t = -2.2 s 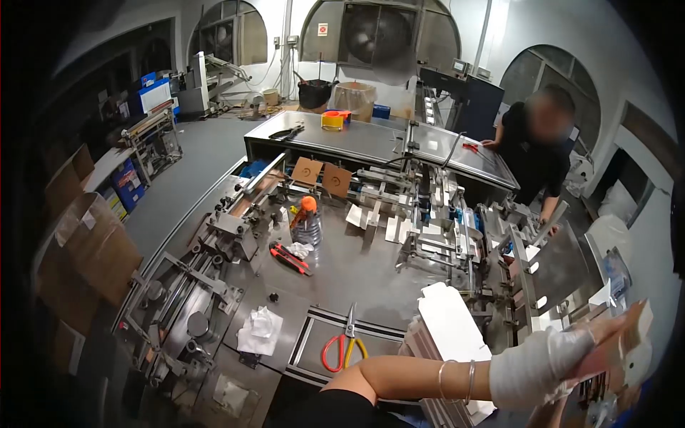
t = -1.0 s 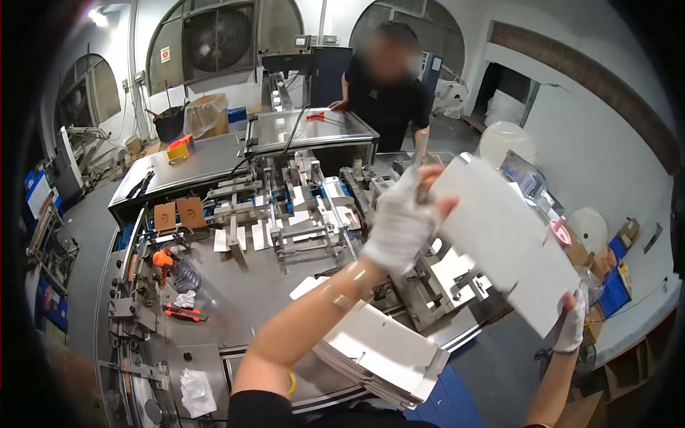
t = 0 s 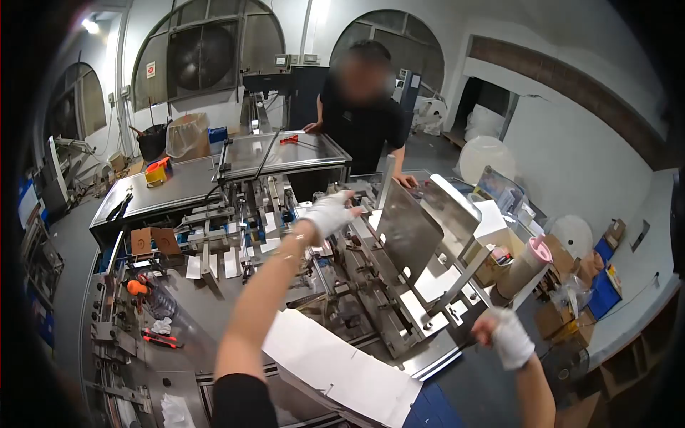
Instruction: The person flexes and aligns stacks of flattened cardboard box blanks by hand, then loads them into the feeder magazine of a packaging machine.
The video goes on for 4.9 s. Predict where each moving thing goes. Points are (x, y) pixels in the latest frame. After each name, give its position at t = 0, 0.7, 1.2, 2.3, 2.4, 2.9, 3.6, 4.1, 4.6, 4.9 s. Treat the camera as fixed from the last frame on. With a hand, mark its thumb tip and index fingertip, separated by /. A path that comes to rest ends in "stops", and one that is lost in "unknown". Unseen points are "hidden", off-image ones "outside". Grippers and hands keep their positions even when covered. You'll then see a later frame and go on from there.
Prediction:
stack of white cardboard box blanks: (337, 366) (326, 371) (420, 355) (402, 365) (411, 352) (436, 417) (415, 406) (419, 380) (410, 354) (412, 283)
left hand: (360, 212)/(351, 195) (318, 375)/(264, 356) (367, 390)/(278, 341) (383, 394)/(388, 368) (388, 387)/(394, 365) (409, 418)/(420, 406) (386, 415)/(410, 388) (391, 395)/(401, 379) (416, 356)/(415, 334) (396, 262)/(406, 259)
right hand: (476, 322)/(471, 333) (314, 342)/(323, 328) (426, 379)/(421, 303) (421, 402)/(442, 329) outside/(460, 322) (433, 378)/(456, 369) (409, 356)/(436, 354) (466, 384)/(477, 341) (484, 356)/(520, 268) (490, 356)/(491, 325)

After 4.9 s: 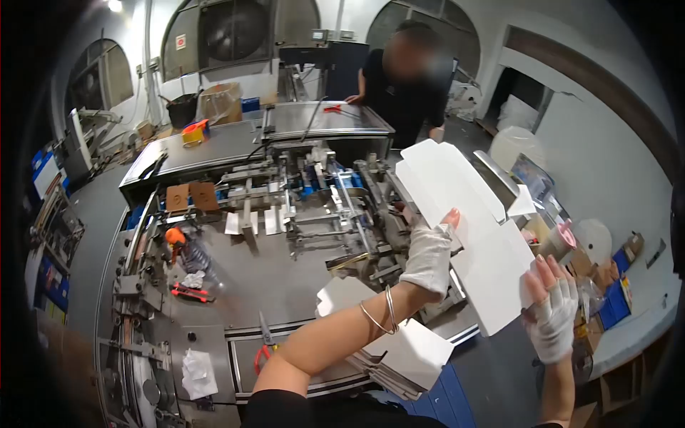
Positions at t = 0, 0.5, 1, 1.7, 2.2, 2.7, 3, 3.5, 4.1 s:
stack of white cardboard box blanks: (471, 230) (498, 179) (470, 239) (472, 247) stops
stack of white cardboard box blanks: (398, 345) (398, 345) (398, 345) (380, 333) (380, 333) (434, 295) (447, 299) (444, 325) (459, 338)
left hand: (458, 211)/(462, 212) (450, 130)/(446, 125) (421, 175)/(418, 180) (358, 328)/(309, 314) (362, 326)/(307, 317) (410, 324)/(394, 280) (432, 321)/(428, 284) (425, 349)/(438, 327) (430, 361)/(445, 353)
right hand: (525, 314)/(532, 278) (539, 219)/(540, 205) (511, 256)/(506, 251) (369, 307)/(377, 307) (371, 310)/(376, 291) (442, 324)/(430, 271) (451, 318)/(496, 247) (429, 325)/(470, 298) (468, 313)/(479, 317)

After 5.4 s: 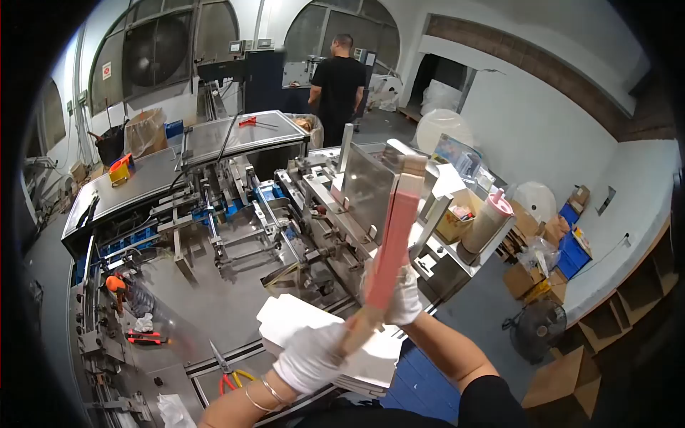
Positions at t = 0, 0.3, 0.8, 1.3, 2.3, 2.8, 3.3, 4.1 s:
stack of white cardboard box blanks: (391, 251) (408, 228) (439, 173) (402, 165) (396, 217) (402, 228) stops
left hand: (350, 352)/(354, 322) (389, 347)/(389, 311) (378, 136)/(369, 127) (344, 137)/(341, 136) (334, 179)/(326, 184) (337, 181)/(334, 187) (259, 274)/(231, 247) (316, 355)/(244, 326)
right hand: (405, 248)/(363, 255) (429, 219)/(390, 230) (484, 238)/(485, 197) (438, 189)/(434, 176) (422, 248)/(428, 236) (424, 248)/(428, 233) (346, 321)/(347, 304) (327, 320)/(316, 283)

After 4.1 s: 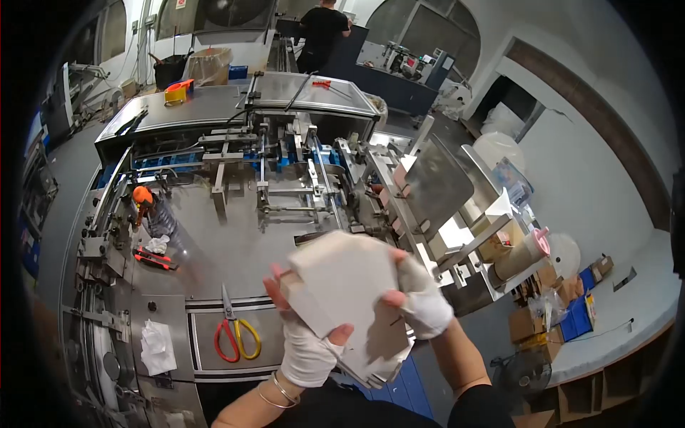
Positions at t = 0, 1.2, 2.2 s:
stack of white cardboard box blanks: (348, 300) (373, 308) (401, 289)
left hand: (350, 328)/(282, 277) (368, 331)/(377, 313) (373, 348)/(375, 300)
right hand: (380, 295)/(373, 256) (395, 299)/(428, 289) (442, 288)/(416, 257)

